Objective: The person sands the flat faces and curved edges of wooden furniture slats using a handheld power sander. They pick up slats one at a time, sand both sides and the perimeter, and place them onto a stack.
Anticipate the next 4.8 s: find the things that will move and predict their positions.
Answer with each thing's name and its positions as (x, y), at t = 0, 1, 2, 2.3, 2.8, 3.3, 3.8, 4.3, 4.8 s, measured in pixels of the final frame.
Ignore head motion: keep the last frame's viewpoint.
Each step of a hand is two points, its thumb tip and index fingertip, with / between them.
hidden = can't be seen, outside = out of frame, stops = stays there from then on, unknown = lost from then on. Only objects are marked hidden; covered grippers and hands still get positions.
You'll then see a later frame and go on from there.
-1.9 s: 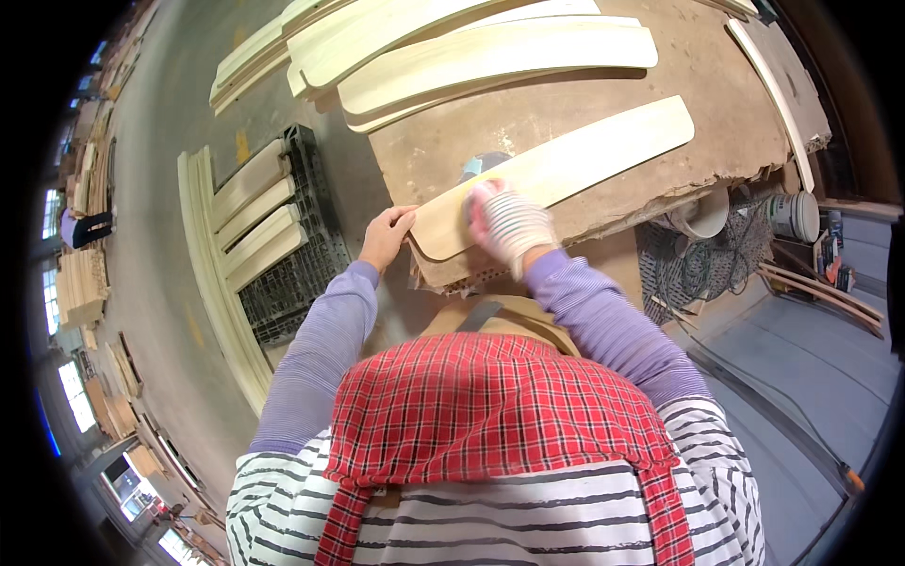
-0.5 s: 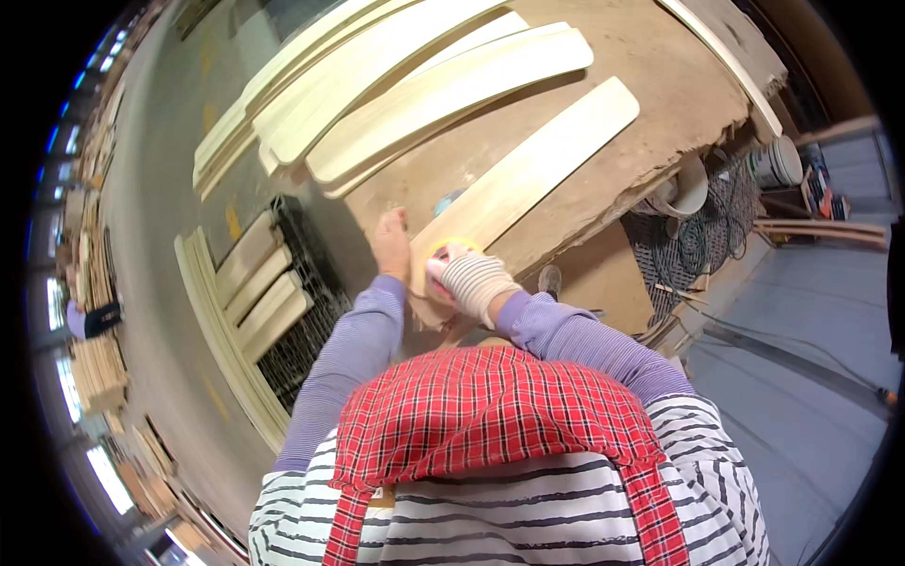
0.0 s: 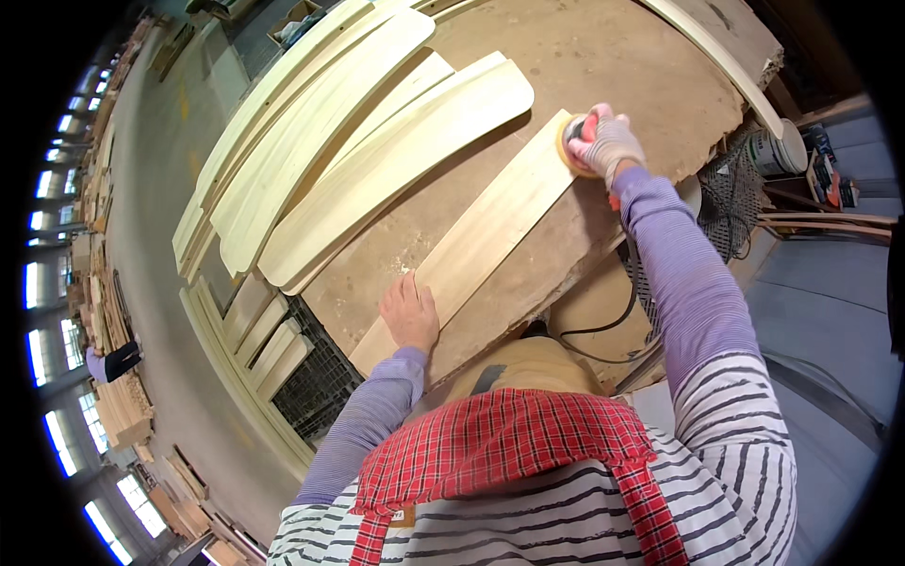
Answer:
red and yellow power sander: (580, 141) (530, 218) (654, 169) (534, 253) (593, 152) (612, 158) (590, 150) (551, 181) (573, 146)
tan wooden slat with rounded corners: (481, 235) (483, 213) (536, 242) (536, 242) (536, 242) (536, 242) (536, 242) (536, 242) (500, 268)
left hand: (430, 291)/(413, 271) (494, 282)/(456, 228) (549, 280)/(556, 289) (472, 270)/(465, 263) (483, 266)/(475, 258) (480, 268)/(473, 261) (477, 268)/(470, 261) (476, 270)/(469, 258) (406, 345)/(398, 333)
right hand: (573, 146)/(589, 123) (532, 228)/(536, 197) (656, 175)/(660, 142) (541, 254)/(535, 239) (591, 159)/(599, 141) (615, 164)/(625, 151) (596, 167)/(601, 147) (551, 196)/(552, 179) (573, 152)/(581, 133)

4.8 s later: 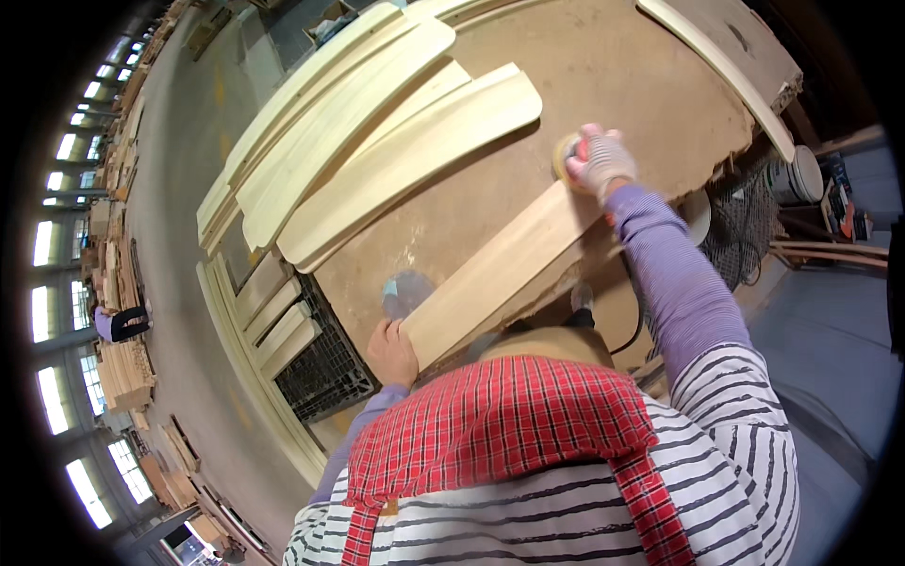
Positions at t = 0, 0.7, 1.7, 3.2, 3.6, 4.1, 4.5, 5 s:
red and yellow power sander: (574, 158) (491, 299) (602, 156) (489, 291) (632, 178) (451, 320) (484, 277) (494, 259)
tan wooden slat with rounded corners: (495, 266) (512, 250) (504, 263) (513, 259) (518, 252) (496, 269) (463, 297) (447, 304)
left hand: (405, 333)/(398, 321) (404, 334)/(399, 324) (407, 335)/(400, 320) (405, 330)/(398, 316) (403, 334)/(398, 320) (397, 326)/(393, 313) (382, 333)/(387, 326) (375, 330)/(384, 324)
right hand: (574, 164)/(583, 146) (498, 307)/(498, 287) (592, 156)/(611, 130) (489, 311)/(492, 290) (626, 182)/(649, 160) (441, 344)/(443, 319) (481, 278)/(490, 253) (487, 259)/(505, 232)

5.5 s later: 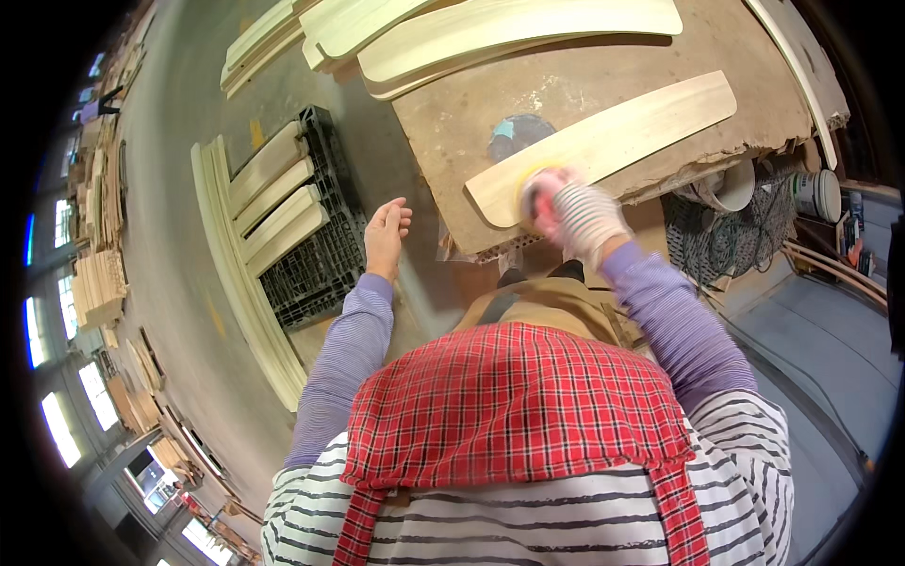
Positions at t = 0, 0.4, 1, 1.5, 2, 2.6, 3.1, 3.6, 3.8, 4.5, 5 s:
red and yellow power sander: (543, 198) (538, 199) (656, 138) (568, 232) (536, 254) (617, 198) (585, 155) (509, 244) (568, 223) (607, 149) (636, 141)
tan wooden slat with rounded corners: (601, 144) (620, 134) (641, 142) (639, 153) (635, 155) (633, 154) (607, 154) (607, 154) (607, 154) (608, 147) (597, 145)
left hand: (398, 204)/(406, 199) (506, 159)/(498, 161) (517, 183)/(502, 190) (515, 178)/(498, 186) (519, 180)/(503, 188) (522, 180)/(507, 185) (410, 200)/(420, 206) (452, 321)/(463, 320) (478, 285)/(482, 279) (479, 186)/(478, 177) (489, 177)/(495, 171)
right hand: (552, 212)/(548, 192) (546, 208)/(545, 191) (648, 146)/(666, 129) (565, 251)/(564, 232) (540, 273)/(532, 250) (615, 210)/(627, 184) (586, 167)/(592, 131) (518, 274)/(505, 271) (589, 256)/(576, 260) (614, 156)/(594, 131) (644, 153)/(629, 121)

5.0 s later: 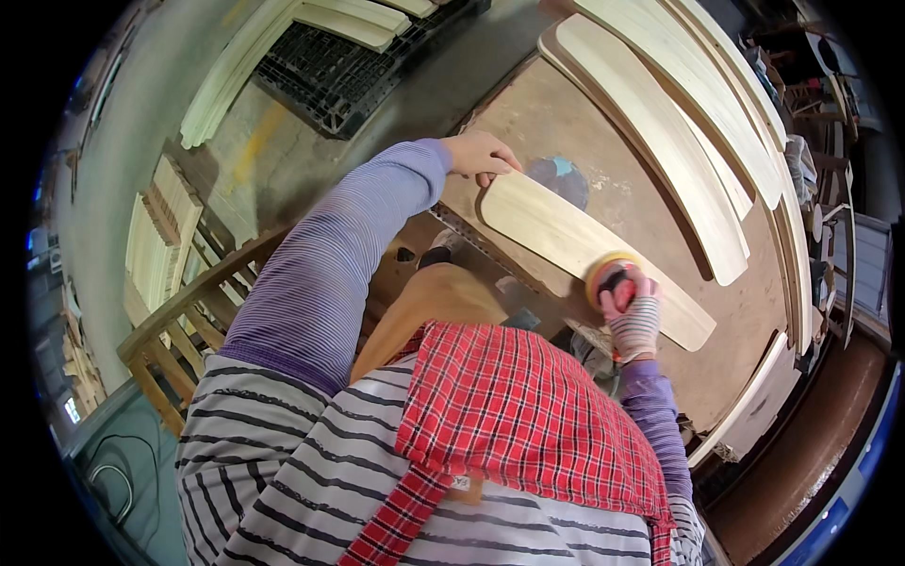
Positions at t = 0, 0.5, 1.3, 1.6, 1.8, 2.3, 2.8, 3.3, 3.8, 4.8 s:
red and yellow power sander: (614, 283) (496, 235) (603, 281) (701, 344) (696, 307) (675, 296) (664, 310) (624, 386) (649, 411) (625, 407)
tan wooden slat with rounded corners: (597, 252) (584, 243) (630, 276) (626, 290) (624, 285) (617, 271) (632, 226) (635, 187) stops
pale wooden slat with rounded corners: (700, 82) (700, 82) (700, 82) (700, 82) (700, 82) (700, 82) (700, 82) (696, 87) (673, 202) (573, 287)
left hand: (510, 171)/(517, 173) (464, 122)/(473, 129) (503, 226)/(534, 179) (488, 268)/(522, 204) (496, 274)/(528, 216) (528, 272)/(572, 236) (550, 211)/(604, 182) (663, 108)/(691, 70) (624, 195)/(685, 171) (514, 257)/(583, 242)
right hand: (608, 295)/(628, 269) (495, 263)/(493, 231) (595, 291)/(611, 271) (701, 343)/(717, 348) (695, 308)/(702, 301) (674, 297)/(685, 294) (656, 316)/(680, 310) (616, 391)/(642, 395) (640, 412)/(663, 428) (624, 414)/(633, 406)

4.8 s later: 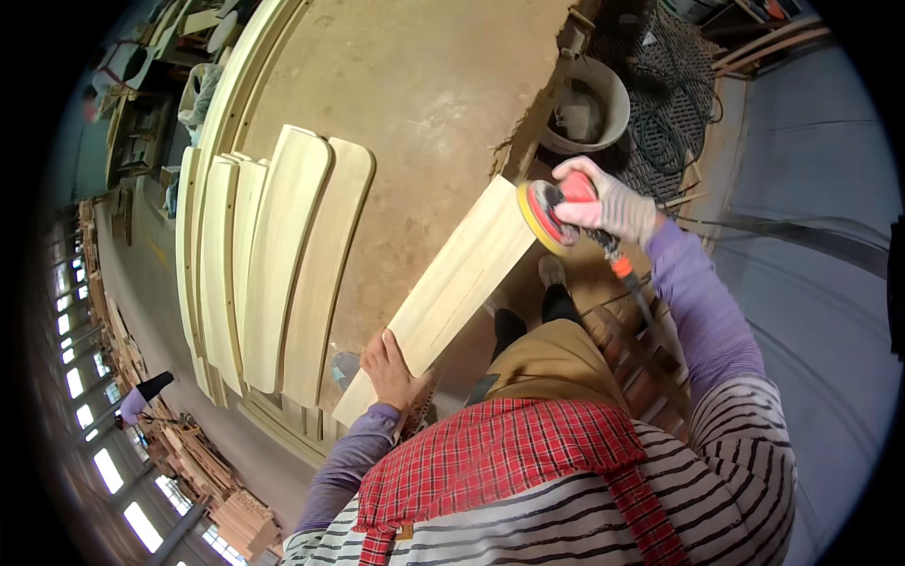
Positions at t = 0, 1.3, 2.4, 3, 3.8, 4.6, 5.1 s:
red and yellow power sander: (557, 207) (514, 208) (394, 297) (411, 372) (395, 320) (434, 264) (376, 373)
pale wooden slat with rounded corners: (445, 294) (417, 295) (426, 252) (432, 287) (430, 292) (439, 274) (419, 273)
left hand: (429, 371)/(387, 329) (402, 384)/(389, 342) (380, 377)/(375, 360) (392, 419)/(373, 395) (394, 408)/(375, 385) (393, 408)/(378, 384) (377, 404)/(371, 384)
right hand: (563, 214)/(561, 177) (520, 220)/(512, 178) (397, 331)/(391, 305) (412, 388)/(416, 367) (383, 329)/(377, 299) (419, 222)/(413, 216) (382, 375)/(362, 356)

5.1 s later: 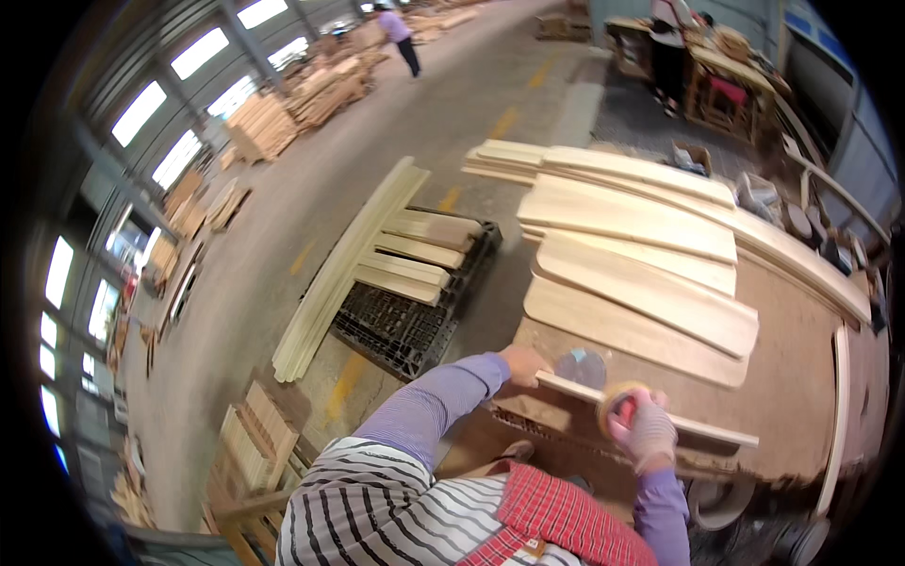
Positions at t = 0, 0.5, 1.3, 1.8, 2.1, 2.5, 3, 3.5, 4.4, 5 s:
red and yellow power sander: (624, 412) (713, 445) (624, 417) (569, 381) (648, 410) (571, 354) (610, 367) (648, 388) (703, 412) (723, 455)
pale wooden slat with rounded corners: (643, 412) (593, 411) (614, 414) (631, 425) (622, 413) (638, 407) (636, 407) (637, 406) (623, 402) (667, 419)
left hand: (538, 386)/(555, 379) (534, 389)/(545, 379) (532, 384)/(547, 374) (534, 382)/(551, 373) (535, 384)/(545, 373) (546, 380)/(557, 358) (539, 378)/(548, 354) (531, 374)/(542, 348) (511, 371)/(518, 333) (635, 419)/(649, 402)
right hand: (624, 418)/(639, 400) (717, 422)/(731, 415) (623, 424)/(641, 404) (575, 389)/(592, 377) (645, 407)/(666, 391) (573, 364)/(585, 347) (605, 375)/(622, 368) (647, 406)/(663, 384) (698, 427)/(712, 406) (707, 469)/(730, 458)

